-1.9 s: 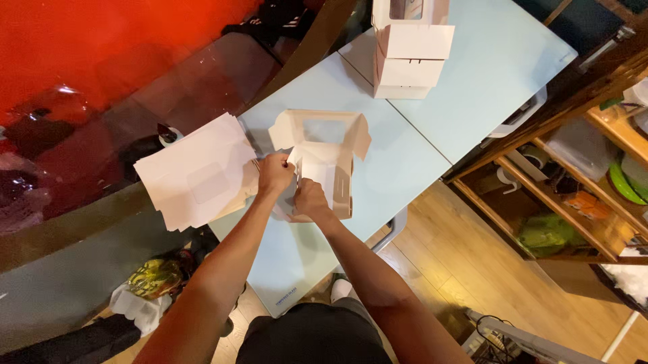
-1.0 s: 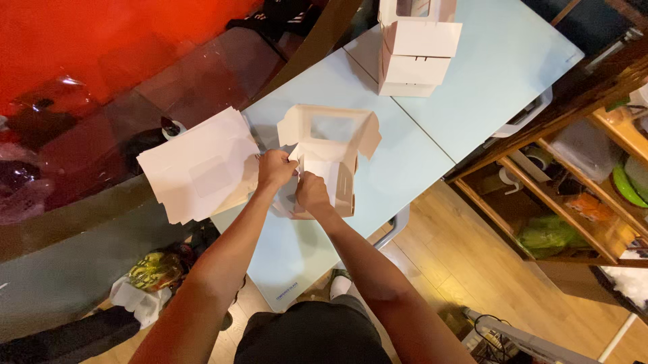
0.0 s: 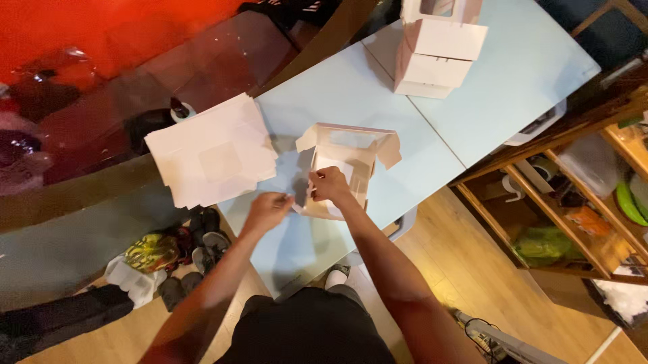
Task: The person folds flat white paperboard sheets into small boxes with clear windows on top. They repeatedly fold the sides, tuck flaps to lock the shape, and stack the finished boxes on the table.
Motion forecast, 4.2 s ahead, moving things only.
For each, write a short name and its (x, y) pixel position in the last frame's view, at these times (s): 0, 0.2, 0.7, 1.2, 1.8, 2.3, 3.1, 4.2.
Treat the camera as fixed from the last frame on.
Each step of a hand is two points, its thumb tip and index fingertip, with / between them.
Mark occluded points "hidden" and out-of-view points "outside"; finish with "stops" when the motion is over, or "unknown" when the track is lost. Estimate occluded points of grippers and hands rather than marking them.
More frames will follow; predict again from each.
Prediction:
white paperboard window box: (342, 170) (339, 173) (336, 174) (343, 177) (337, 211) (325, 225) (315, 224) outside
left hand: (291, 195)/(287, 195) (299, 203)/(301, 198) (302, 204)/(305, 206) (313, 189)/(295, 175) (311, 195)/(311, 201) (299, 201)/(298, 216) (284, 218)/(278, 204) outside
right hand: (310, 172)/(311, 182) (311, 176)/(313, 186) (308, 181)/(308, 192) (357, 187)/(363, 187) (371, 190)/(365, 190) (358, 203)/(362, 215) (349, 231)/(357, 214) outside

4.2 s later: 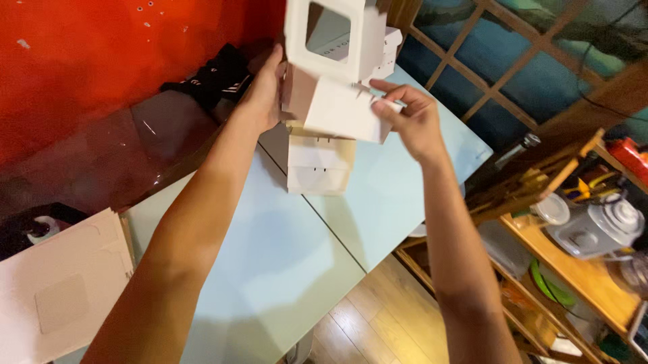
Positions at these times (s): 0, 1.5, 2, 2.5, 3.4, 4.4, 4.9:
white paperboard window box: (334, 81) (323, 110) (316, 110) (316, 110) (316, 110) hidden hidden
white paperboard window box: (56, 288) (56, 288) (56, 288) (56, 288) (62, 283) (203, 334) (206, 346)
left hand: (280, 60)/(295, 66) (284, 127)/(287, 133) (124, 248)/(125, 247) (86, 336)/(9, 305) outside (209, 238)/(214, 228) (204, 246)/(217, 239)
right hand: (373, 108)/(378, 107) (336, 120)/(344, 115) (288, 222)/(289, 217) (124, 291)/(137, 270) (149, 284)/(165, 275) (263, 290)/(272, 266) (242, 251)/(239, 248)

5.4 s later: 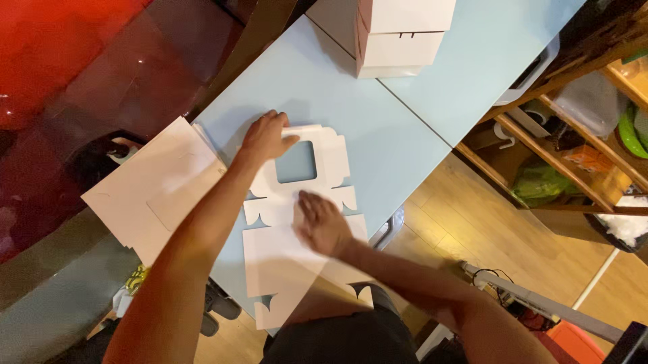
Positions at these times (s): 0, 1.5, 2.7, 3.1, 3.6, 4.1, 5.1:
white paperboard window box: (302, 222) (322, 215) (318, 193) (316, 199) (314, 190) (313, 193) (315, 164)
left hand: (293, 137)/(285, 130) (287, 206)/(308, 192) (273, 140)/(262, 124) (288, 156)/(263, 139) (279, 184)/(273, 177) (280, 208)/(257, 197) (314, 229)/(297, 196)
right hand: (300, 224)/(300, 198) (332, 269)/(308, 242) (340, 130)/(348, 123) (333, 150)/(352, 126) (348, 174)/(356, 166) (363, 191)/(380, 175) (325, 219)/(331, 192)

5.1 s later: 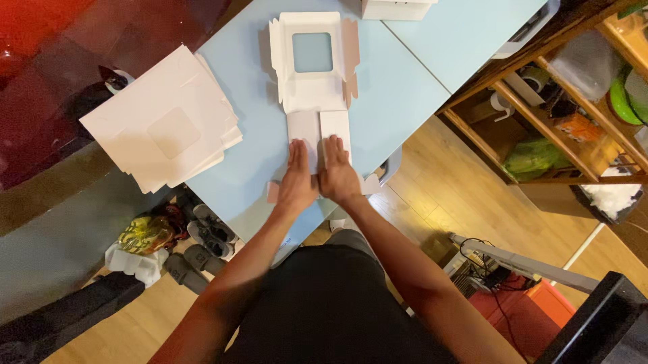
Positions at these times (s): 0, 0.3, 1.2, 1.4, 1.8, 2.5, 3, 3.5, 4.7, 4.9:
white paperboard window box: (316, 109) (316, 111) (311, 104) (311, 103) (312, 98) (315, 92) (313, 94) (314, 98) (310, 102) (308, 104)
left hand: (312, 176)/(296, 140) (276, 196)/(262, 199) (266, 191)/(248, 184) (332, 156)/(323, 147) (343, 137)/(335, 147) (348, 141)/(346, 146) (349, 114)/(343, 120) (350, 120)/(351, 122) (279, 99)/(272, 110) (276, 101)/(273, 113)
right hand: (324, 166)/(331, 139) (363, 184)/(384, 185) (356, 189)/(362, 181) (351, 187)/(353, 178) (352, 175)/(349, 171) (350, 143)/(354, 148) (357, 68)/(360, 70) (355, 101)/(359, 103) (285, 150)/(287, 133) (292, 149)/(296, 140)

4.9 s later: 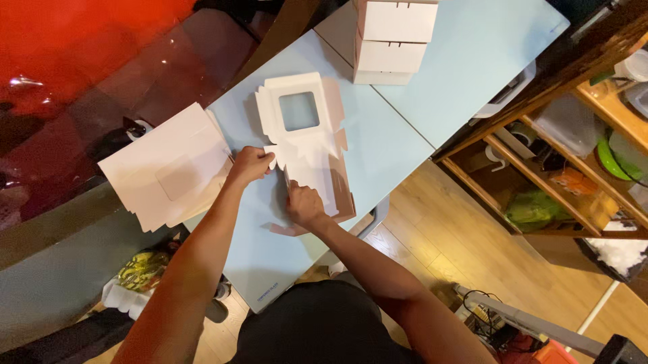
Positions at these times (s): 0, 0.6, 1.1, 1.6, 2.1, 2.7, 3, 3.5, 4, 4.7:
white paperboard window box: (306, 156) (307, 157) (304, 152) (303, 152) (311, 167) (307, 164) (307, 171) (309, 179) (319, 190) (315, 175)
left hand: (276, 153)/(274, 163) (279, 171)/(273, 176) (344, 164)/(331, 165) (334, 168)/(333, 174) (344, 164)/(342, 170) (270, 169)/(267, 161) (264, 167)/(256, 160) (266, 185)/(267, 187) (274, 185)/(273, 190) (276, 175)/(279, 191)
right hand: (290, 196)/(293, 188) (288, 193)/(292, 188) (343, 120)/(354, 116) (340, 146)/(347, 151) (346, 154)/(350, 154) (344, 154)/(347, 162) (343, 155)/(346, 159) (342, 155)/(345, 166) (338, 165)/(357, 161) (291, 195)/(294, 199)

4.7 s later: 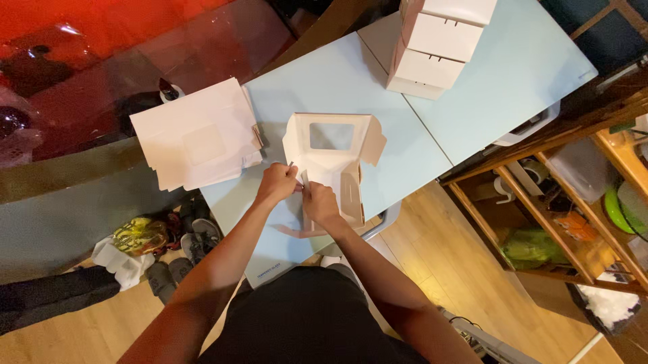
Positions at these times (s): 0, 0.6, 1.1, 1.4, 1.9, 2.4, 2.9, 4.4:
white paperboard window box: (332, 174) (331, 181) (331, 192) (336, 198) (335, 194) (327, 188) (324, 195) (318, 202)
left hand: (295, 167)/(295, 183) (299, 177)/(297, 185) (279, 213)/(271, 215) (286, 229)/(271, 226) (283, 218)/(283, 220) (292, 221)/(291, 221) (287, 231)/(289, 217) (285, 186)/(290, 190)
right hand: (306, 189)/(308, 194) (296, 185)/(295, 190) (302, 186)/(305, 184) (305, 191)/(306, 190) (300, 198)/(302, 195) (297, 197)/(293, 191) (296, 196)/(296, 195) (349, 187)/(347, 190)

